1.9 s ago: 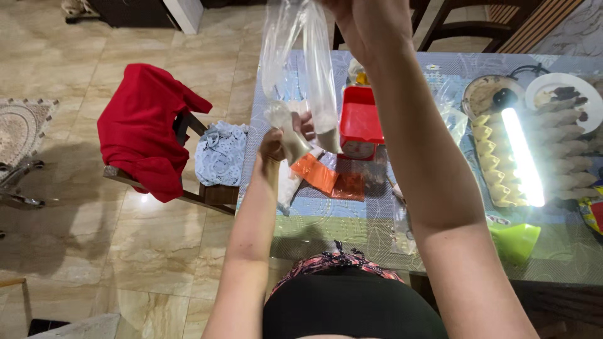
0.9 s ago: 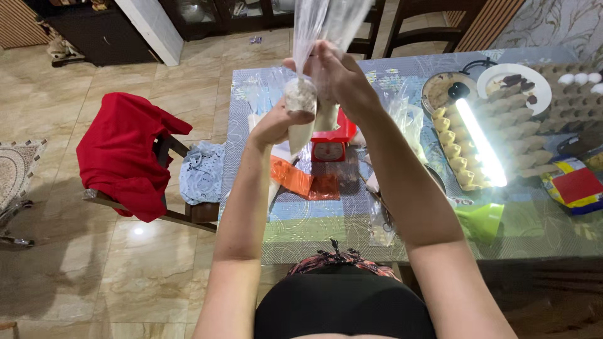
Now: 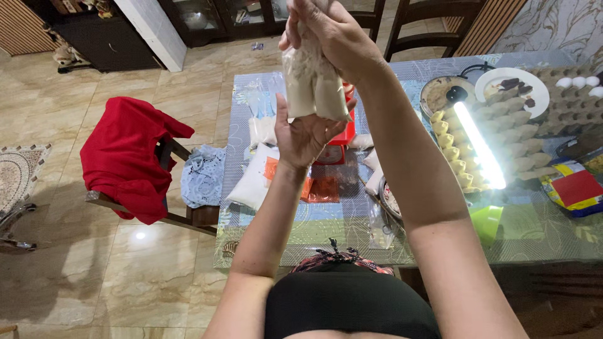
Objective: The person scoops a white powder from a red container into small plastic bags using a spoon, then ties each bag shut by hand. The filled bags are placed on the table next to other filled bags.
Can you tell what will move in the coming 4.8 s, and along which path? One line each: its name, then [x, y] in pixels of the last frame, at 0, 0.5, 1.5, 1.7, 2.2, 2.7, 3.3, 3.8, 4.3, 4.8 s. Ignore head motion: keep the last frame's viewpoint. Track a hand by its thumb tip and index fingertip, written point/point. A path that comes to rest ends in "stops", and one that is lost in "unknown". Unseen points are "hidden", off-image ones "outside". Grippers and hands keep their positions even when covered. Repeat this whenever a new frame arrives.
clear bag of white powder: [299, 88] [292, 86] [285, 102] [282, 89] [299, 86] [287, 99] [300, 178] [308, 225] stops
clear bag of white powder: [329, 92] [320, 87] [310, 96] [310, 92] [325, 93] [324, 102] [332, 176] [335, 183] [330, 176] [339, 172]
left hand: [275, 98]/[323, 80] [278, 102]/[302, 81] [285, 95]/[303, 85] [271, 96]/[299, 84] [276, 95]/[315, 87] [282, 103]/[306, 96] [282, 172]/[307, 181] [310, 195]/[305, 180] [329, 166]/[327, 164] [339, 147]/[333, 151]
right hand: outside/[293, 20] [319, 3]/[296, 17] [295, 46]/[269, 41] [307, 26]/[288, 35] [308, 15]/[302, 22] [318, 14]/[296, 18] [314, 162]/[311, 158] [322, 157]/[320, 156] [335, 155]/[335, 153] [340, 159]/[349, 152]

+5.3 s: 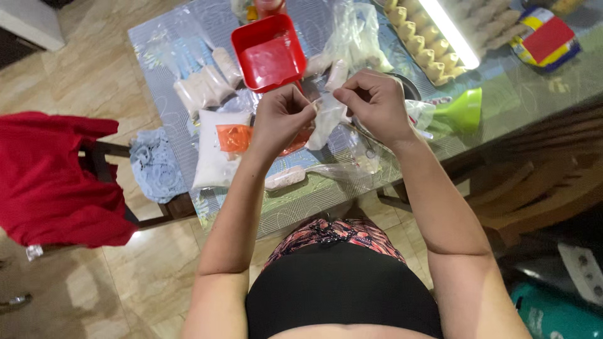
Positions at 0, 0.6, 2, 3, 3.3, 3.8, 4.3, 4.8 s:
clear bag of white powder: [321, 129] [374, 131] [391, 132] [394, 131] [396, 134] [394, 136] [389, 140] [394, 130]
metal spoon: [422, 134] hidden [405, 139] [465, 123] [506, 101] [464, 90] [411, 92] [534, 97]
left hand: [315, 107]/[307, 112] [367, 111]/[380, 96] [381, 112]/[393, 95] [390, 107]/[402, 86] [398, 98]/[406, 72] [388, 88]/[396, 61] [387, 93]/[402, 71] [385, 85]/[399, 70]
right hand: [336, 95]/[343, 98] [438, 85]/[445, 73] [413, 133]/[408, 132] [509, 120]/[505, 114] [565, 94]/[563, 86] [517, 73]/[510, 65] [420, 100]/[416, 86] [571, 71]/[556, 67]

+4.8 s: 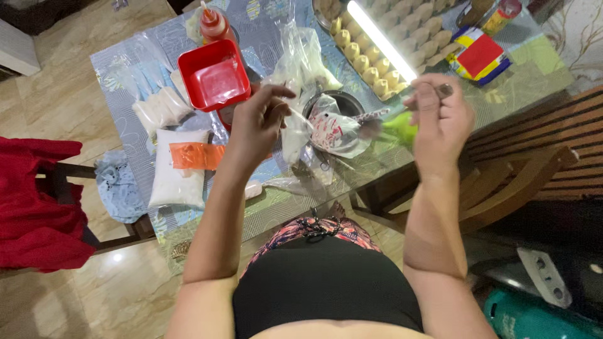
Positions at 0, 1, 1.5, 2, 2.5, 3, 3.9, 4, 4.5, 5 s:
clear bag of white powder: [253, 190] [253, 190] [224, 201] [224, 149] [184, 105] [200, 60] [200, 58] [207, 49] [202, 45] [184, 28]
clear bag of white powder: [293, 143] [298, 144] [282, 156] [249, 139] [232, 87] [248, 57] [251, 42] [252, 33] [249, 30] [231, 14]
metal spoon: [396, 111] [367, 141] [367, 141] [367, 141] [367, 141] [367, 141] hidden hidden hidden hidden
left hand: [280, 102]/[289, 89] [260, 124]/[258, 110] [255, 182]/[257, 181] [218, 106]/[229, 110] [177, 23]/[192, 28] outside outside outside outside unknown
right hand: [422, 88]/[415, 85] [290, 128]/[291, 125] [276, 143]/[279, 138] [226, 95]/[229, 94] [230, 3]/[210, 0] [282, 38]/[221, 68] [286, 28]/[220, 50] [285, 24]/[220, 48] [273, 21]/[218, 38] [238, 27]/[217, 11]

